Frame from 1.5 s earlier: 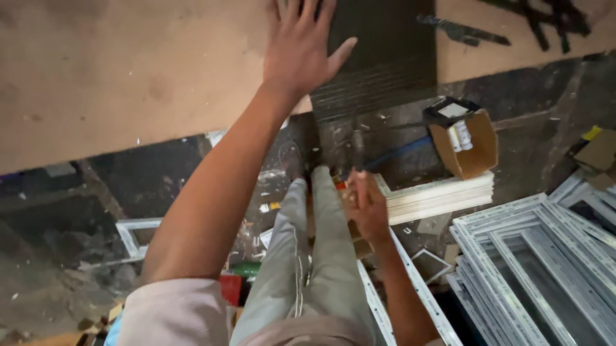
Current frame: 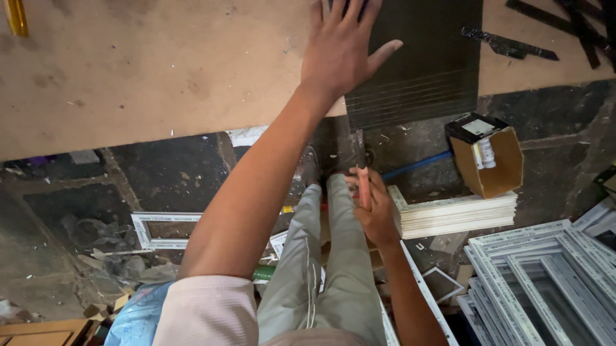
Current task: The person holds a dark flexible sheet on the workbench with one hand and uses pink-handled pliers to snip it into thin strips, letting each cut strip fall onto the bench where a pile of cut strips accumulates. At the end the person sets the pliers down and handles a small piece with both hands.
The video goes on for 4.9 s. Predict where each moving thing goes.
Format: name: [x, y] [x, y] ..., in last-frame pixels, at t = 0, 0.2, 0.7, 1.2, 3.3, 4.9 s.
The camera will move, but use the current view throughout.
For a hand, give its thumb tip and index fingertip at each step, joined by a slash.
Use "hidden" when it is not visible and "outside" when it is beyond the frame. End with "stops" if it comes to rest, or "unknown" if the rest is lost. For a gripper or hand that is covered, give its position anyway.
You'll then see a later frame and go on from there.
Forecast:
pink-handled pliers: [362, 173] [362, 172] [361, 172] [360, 171] [365, 169] [394, 174]
dark scored sheet: [414, 53] [414, 52] [411, 49] [412, 43] hidden [413, 31]
right hand: [359, 210]/[347, 181] [357, 206]/[350, 178] [356, 194]/[350, 174] [361, 198]/[350, 174] [361, 205]/[353, 172] [386, 187]/[385, 169]

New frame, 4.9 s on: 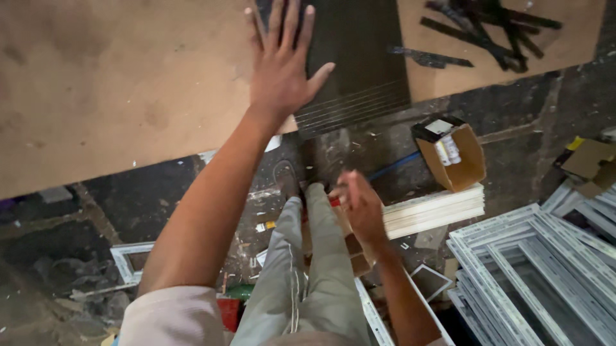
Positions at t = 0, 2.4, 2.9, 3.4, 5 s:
pink-handled pliers: [350, 181] [376, 168] [377, 170] [391, 172] [370, 171]
dark scored sheet: [342, 53] hidden hidden [328, 74] [332, 72]
right hand: [345, 193]/[341, 177] [364, 196]/[366, 187] [364, 199]/[371, 195] [376, 203]/[384, 194] [363, 198]/[365, 196]

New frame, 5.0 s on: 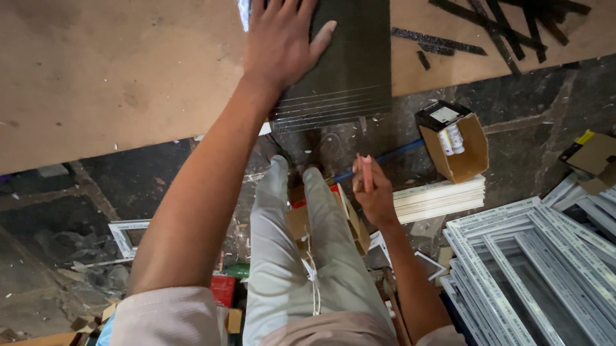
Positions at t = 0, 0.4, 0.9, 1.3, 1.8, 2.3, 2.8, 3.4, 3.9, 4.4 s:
pink-handled pliers: [366, 161] [365, 159] [369, 162] [470, 111] [396, 158] [381, 156] stops
dark scored sheet: [327, 53] [326, 49] [325, 40] [324, 32] [321, 38] [321, 43] [321, 39] [321, 40] [321, 43] [321, 34]
right hand: [357, 189]/[358, 187] [356, 187]/[360, 187] [355, 188]/[362, 185] [436, 138]/[446, 121] [377, 186]/[374, 182] [373, 188]/[366, 173] [372, 184]/[366, 171] [370, 183]/[374, 181] stops

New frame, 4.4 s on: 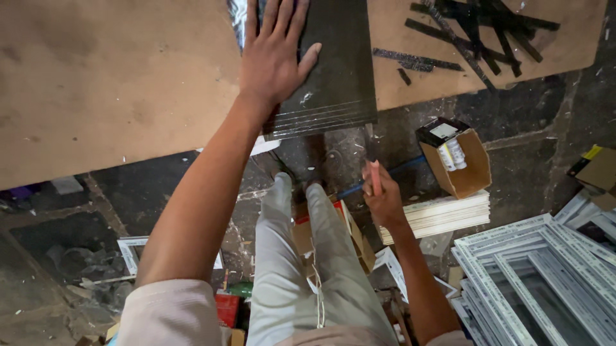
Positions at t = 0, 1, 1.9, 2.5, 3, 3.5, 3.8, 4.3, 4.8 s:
pink-handled pliers: [373, 165] [362, 187] [314, 179] [305, 177] [303, 177] [333, 188] [352, 179] [389, 154] [324, 175]
dark scored sheet: [311, 56] [309, 60] [321, 68] [319, 64] [316, 60] [313, 55] [312, 60] [311, 58] [317, 62]
left hand: [319, 43]/outside [317, 46]/[301, 1] [323, 45]/[303, 12] [324, 45]/[304, 12] [322, 45]/[301, 5] [323, 46]/outside [321, 46]/[300, 2] [321, 44]/outside [321, 46]/[300, 12]
right hand: [367, 194]/[371, 192] [359, 221]/[354, 212] [323, 215]/[308, 201] [310, 208]/[303, 200] [310, 206]/[301, 194] [332, 213]/[331, 203] [343, 209]/[343, 188] [386, 202]/[375, 186] [328, 208]/[316, 189]

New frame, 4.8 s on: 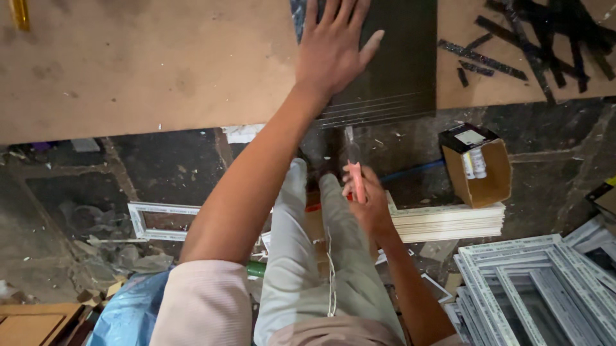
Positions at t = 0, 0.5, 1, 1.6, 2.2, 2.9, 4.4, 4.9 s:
pink-handled pliers: [355, 168] [354, 166] [350, 167] [350, 166] [349, 163] [348, 164] [382, 163] [389, 157]
dark scored sheet: [371, 50] [369, 43] [366, 29] [365, 26] [359, 9] [364, 15] outside outside
right hand: [354, 202]/[345, 181] [344, 200]/[343, 185] [344, 198]/[342, 190] [348, 199]/[340, 177] [346, 195]/[342, 185] [347, 192]/[344, 183] [374, 193]/[366, 175] [378, 195]/[370, 170]

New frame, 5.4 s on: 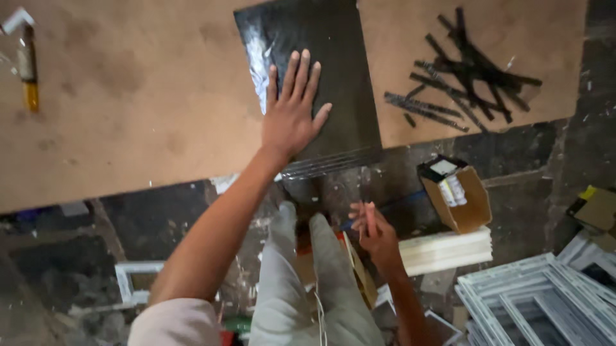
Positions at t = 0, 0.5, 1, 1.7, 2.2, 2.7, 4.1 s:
pink-handled pliers: [369, 207] [376, 206] [376, 202] [377, 203] [377, 202] [410, 209] [374, 201]
right hand: [361, 229]/[355, 223] [372, 232]/[364, 213] [370, 233]/[364, 212] [372, 229]/[374, 226] [370, 222]/[373, 225] [393, 234]/[399, 230] [367, 228]/[363, 209]

